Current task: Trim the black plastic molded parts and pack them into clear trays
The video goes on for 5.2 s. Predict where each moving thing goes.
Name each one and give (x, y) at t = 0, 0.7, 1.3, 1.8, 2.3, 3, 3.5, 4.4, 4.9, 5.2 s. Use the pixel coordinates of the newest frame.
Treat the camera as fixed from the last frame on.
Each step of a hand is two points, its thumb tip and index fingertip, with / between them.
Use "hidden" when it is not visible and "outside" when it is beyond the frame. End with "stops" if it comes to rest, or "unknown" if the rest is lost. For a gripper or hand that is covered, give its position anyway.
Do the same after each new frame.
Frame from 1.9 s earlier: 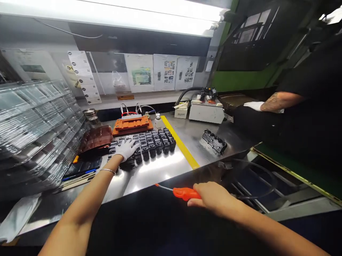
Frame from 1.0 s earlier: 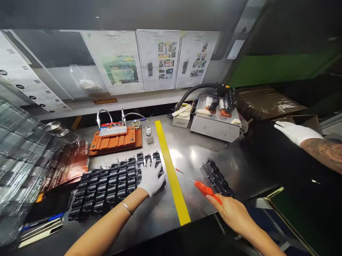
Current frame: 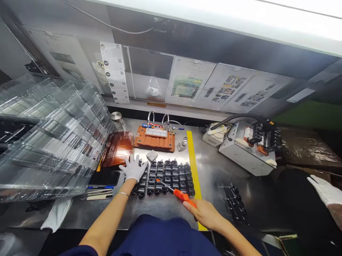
orange air blow gun: (182, 196) (227, 208) (249, 255) outside outside outside outside outside outside outside
black plastic molded part: (189, 179) (189, 179) (191, 199) outside outside outside outside outside (158, 242) (194, 191)
left hand: (146, 163)/(138, 157) (153, 161)/(146, 155) (198, 213)/(194, 207) (159, 252)/(156, 240) outside outside outside outside (166, 246)/(162, 233) (206, 201)/(198, 192)
right hand: (183, 201)/(191, 216) (228, 216)/(230, 238) outside outside outside outside outside outside outside outside

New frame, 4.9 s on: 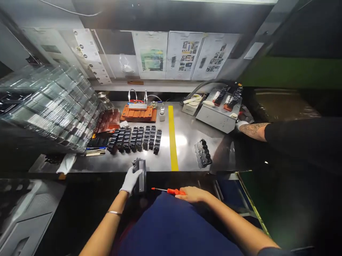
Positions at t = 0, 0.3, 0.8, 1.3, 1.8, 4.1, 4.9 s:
orange air blow gun: (175, 192) (189, 191) (185, 177) (144, 199) (116, 202) (175, 185) (168, 176)
black plastic molded part: (141, 176) (172, 145) stops
black plastic molded part: (158, 141) (158, 141) (156, 151) (129, 177) (87, 218) hidden (166, 145)
black plastic molded part: (152, 137) (152, 137) (152, 137) (152, 137) (152, 137) (152, 137) (146, 158)
left hand: (142, 171)/(140, 166) (175, 147)/(171, 143) (158, 158)/(155, 150) unknown
right hand: (174, 197)/(181, 201) (188, 197)/(191, 201) (184, 180)/(187, 186) (144, 198)/(156, 201) (112, 207)/(127, 207) (175, 188)/(180, 191) (166, 178)/(174, 181)

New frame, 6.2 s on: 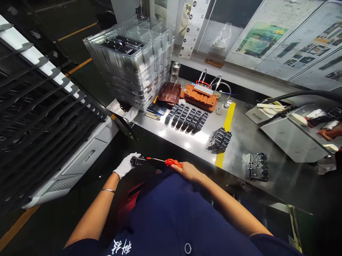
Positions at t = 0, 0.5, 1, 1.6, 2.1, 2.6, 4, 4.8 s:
orange air blow gun: (172, 163) (166, 171) (174, 161) (197, 169) (225, 176) (218, 166) (168, 161) (168, 168)
black plastic molded part: (138, 161) (141, 154) (146, 158) (163, 154) (216, 135) (215, 138) stops
black plastic molded part: (200, 122) (200, 122) (200, 122) (200, 122) (200, 122) hidden hidden (143, 157)
left hand: (140, 163)/(138, 156) (142, 147)/(139, 149) (149, 150)/(148, 151) (166, 160)/(165, 152) (223, 134)/(217, 131) unknown
right hand: (171, 166)/(177, 174) (164, 174)/(173, 177) (172, 165)/(179, 169) (197, 171)/(202, 177) (226, 177)/(226, 182) (218, 168)/(219, 173) (166, 164)/(174, 171) (166, 171)/(175, 175)

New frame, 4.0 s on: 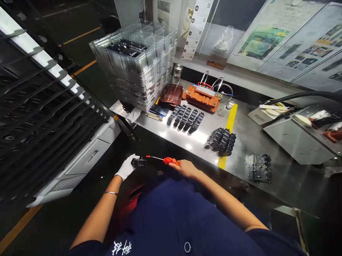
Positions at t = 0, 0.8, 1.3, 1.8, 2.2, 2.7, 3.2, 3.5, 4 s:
orange air blow gun: (170, 161) (170, 169) (190, 163) (221, 172) (218, 169) (204, 170) (172, 174) (173, 162) (166, 169)
black plastic molded part: hidden (145, 157) (153, 163) (210, 132) stops
black plastic molded part: (196, 122) (196, 122) (196, 122) (196, 122) (198, 126) (169, 155) (152, 157) (141, 159) (141, 154)
right hand: (168, 164)/(176, 171) (169, 171)/(177, 175) (189, 165)/(194, 172) (221, 173)/(222, 180) (219, 170)/(219, 176) (202, 171)/(207, 178) (171, 173)/(180, 178) (171, 164)/(178, 172) (164, 172)/(173, 176)

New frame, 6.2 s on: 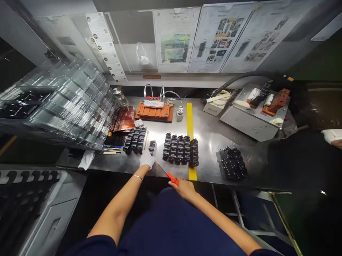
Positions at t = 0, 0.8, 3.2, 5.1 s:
orange air blow gun: (172, 178) (126, 201) (174, 187) (114, 208)
black plastic molded part: (152, 150) (100, 210) hidden (160, 146)
left hand: (154, 154)/(150, 151) (94, 201)/(100, 204) unknown
right hand: (169, 181)/(176, 184) (121, 212)/(136, 214) (171, 191)/(178, 195) (107, 220)/(126, 215)

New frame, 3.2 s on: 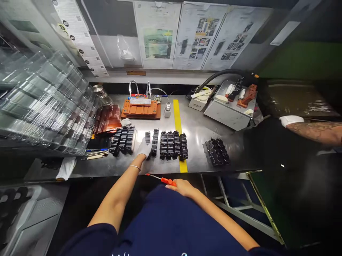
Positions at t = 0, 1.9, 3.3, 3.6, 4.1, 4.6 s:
orange air blow gun: (168, 182) (106, 214) (126, 196) (139, 190) (168, 179) (158, 183)
black plastic molded part: (130, 140) hidden (102, 208) (110, 201) (145, 141) (143, 145)
black plastic molded part: (122, 140) (122, 140) (122, 140) (122, 140) (122, 140) (136, 154)
right hand: (166, 186)/(173, 189) (99, 228)/(121, 219) (120, 203)/(135, 200) (135, 195)/(147, 195) (166, 183)/(173, 187) (156, 188)/(164, 189)

